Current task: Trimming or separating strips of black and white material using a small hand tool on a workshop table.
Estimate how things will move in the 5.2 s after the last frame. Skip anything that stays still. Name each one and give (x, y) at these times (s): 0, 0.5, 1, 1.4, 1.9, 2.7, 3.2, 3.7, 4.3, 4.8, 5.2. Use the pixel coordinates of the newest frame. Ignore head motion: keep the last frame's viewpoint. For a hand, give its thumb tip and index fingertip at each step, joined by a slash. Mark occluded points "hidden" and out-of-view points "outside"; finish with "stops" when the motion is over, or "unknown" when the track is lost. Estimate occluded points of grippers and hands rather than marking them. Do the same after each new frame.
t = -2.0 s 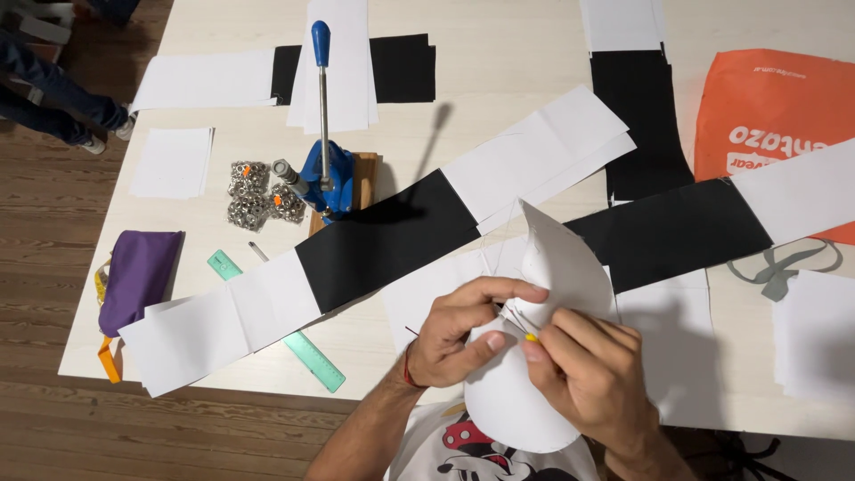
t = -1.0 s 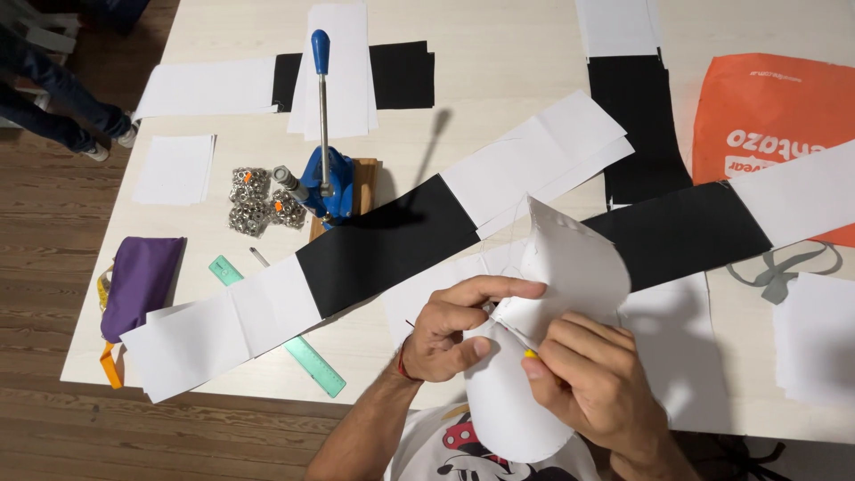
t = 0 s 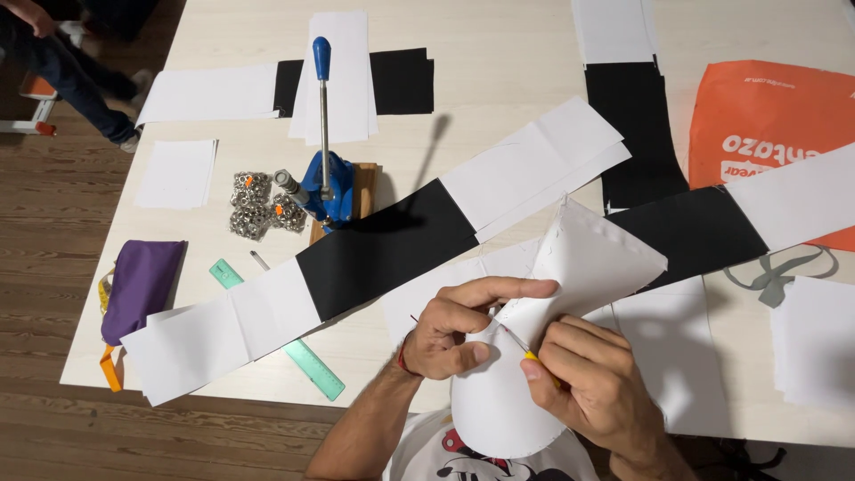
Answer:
yellow-handled seam ripper: (529, 355) (527, 352) (539, 360) (541, 364) (537, 355) (584, 284) (544, 282) (561, 250) (536, 328) stops
white and black fabric strip: (532, 331) (531, 328) (537, 332) (539, 335) (540, 334) (520, 344) (512, 343) (515, 335) (522, 343) stops
left hand: (492, 346)/(468, 351) (499, 358)/(469, 356) (500, 361)/(461, 346) (504, 366)/(464, 348) (506, 364)/(469, 346) (507, 339)/(511, 331) (495, 316)/(471, 317) (509, 299)/(504, 308) (504, 309)/(510, 316) (504, 311)/(507, 321) (507, 309)/(520, 311)
right hand: (527, 360)/(559, 380) (526, 357)/(550, 375) (539, 365)/(561, 383) (539, 367)/(564, 386) (536, 358)/(554, 375) (531, 337)/(571, 290) (514, 304)/(545, 299) (519, 281)/(562, 262) (533, 326)/(560, 349) stops

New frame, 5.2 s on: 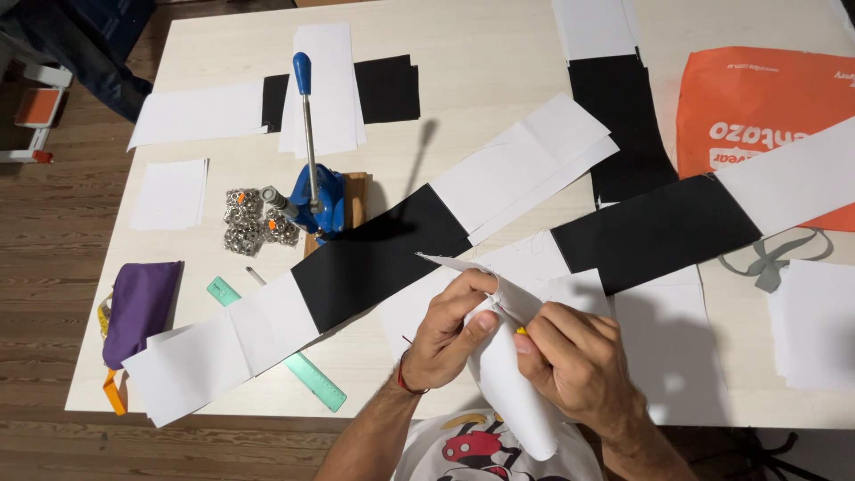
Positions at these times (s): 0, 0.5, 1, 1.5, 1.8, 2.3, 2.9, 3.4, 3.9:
yellow-handled seam ripper: (521, 330) (567, 308) (555, 297) (559, 282) (545, 253) (516, 347) (512, 353) (512, 345) (520, 358)
white and black fabric strip: (504, 350) (522, 351) (501, 367) (513, 365) (521, 362) (508, 338) (508, 336) (517, 332) (520, 332)
left hand: (489, 315)/(505, 316) (504, 329)/(501, 341) (499, 337)/(483, 340) (502, 344)/(489, 349) (489, 342)/(481, 353) (476, 328)/(475, 350) (475, 336)/(476, 353) (486, 347)/(470, 359) (484, 343)/(474, 357)
right hand: (521, 334)/(544, 352) (567, 318)/(545, 302) (508, 333)/(548, 316) (511, 323)/(552, 307) (507, 299)/(540, 270) (510, 343)/(552, 370) (508, 346)/(549, 374) (508, 346)/(547, 369) (517, 357)/(555, 379)

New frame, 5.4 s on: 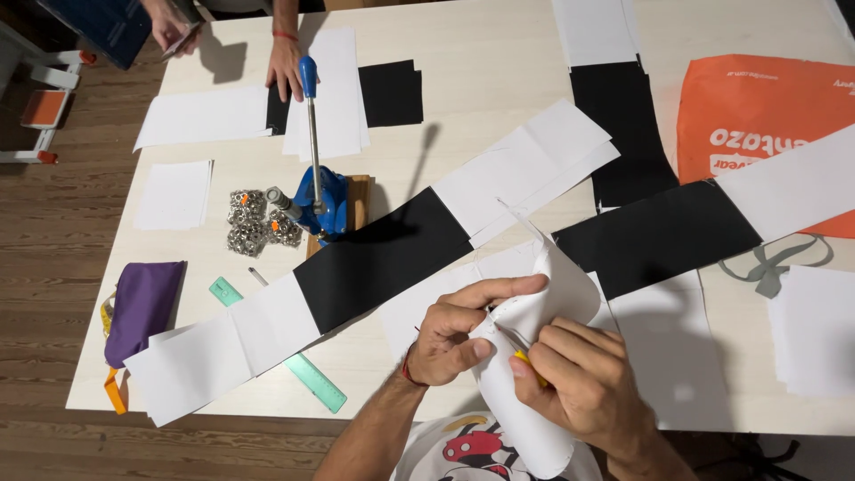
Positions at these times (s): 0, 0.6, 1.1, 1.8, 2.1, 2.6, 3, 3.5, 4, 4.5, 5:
yellow-handled seam ripper: (521, 355) (520, 337) (528, 349) (527, 345) (526, 332) (535, 346) (528, 348) (562, 337) (604, 322) (586, 267) (595, 269)
white and black fabric strip: (528, 327) (528, 317) (523, 328) (524, 322) (527, 318) (524, 326) (523, 323) (528, 325) (525, 354) (527, 346) (486, 347)
left hand: (487, 341)/(485, 354) (502, 335)/(500, 356) (490, 343)/(496, 359) (491, 342)/(491, 354) (507, 355)/(513, 362) (494, 356)/(486, 360) (493, 354)/(483, 357) (501, 358)/(503, 369) (514, 342)/(510, 352) (491, 308)/(475, 313) (429, 341)/(428, 343)
right hand: (515, 351)/(555, 378) (517, 339)/(544, 358) (526, 351)/(545, 361) (524, 346)/(545, 359) (524, 335)/(541, 348) (532, 349)/(553, 363) (524, 348)/(545, 364) (559, 340)/(553, 348) (545, 325)/(580, 320) (565, 322)/(595, 286) (573, 308)/(588, 283)

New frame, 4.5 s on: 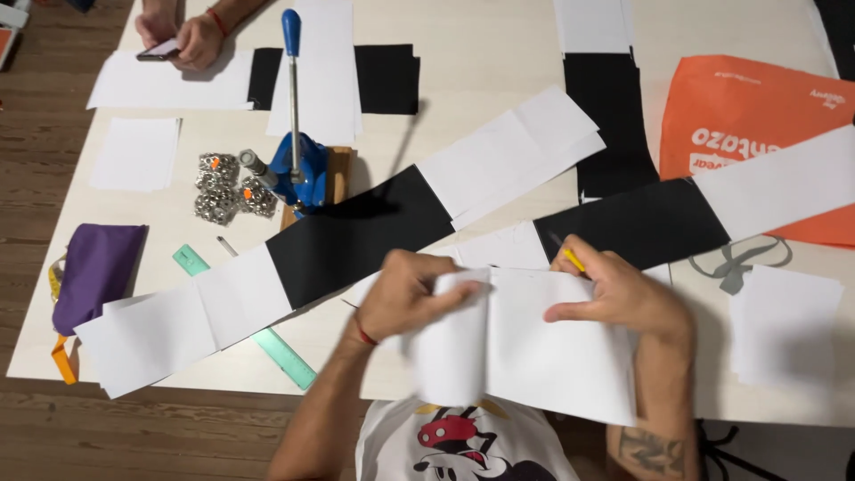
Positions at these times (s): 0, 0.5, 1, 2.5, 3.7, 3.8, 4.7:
yellow-handled seam ripper: (572, 258) (581, 260) (400, 286) (532, 163) (726, 262) (737, 269) outside
white and black fabric strip: (508, 334) (465, 333) (429, 358) (319, 273) (324, 240) stops
white and black fabric strip: (632, 227) (632, 227) (632, 227) (632, 227) (632, 227) (634, 230) (680, 299)
left hand: (477, 295)/(459, 298) (408, 324)/(407, 326) (308, 354)/(339, 354) (119, 307)/(119, 304) (393, 288)/(391, 273) (469, 300)/(460, 265) (480, 353)/(500, 286)
right hand: (547, 312)/(580, 277) (556, 298)/(572, 274) (406, 347)/(409, 301) (550, 186)/(556, 186) (696, 242)/(717, 250) (707, 243)/(725, 257) outside

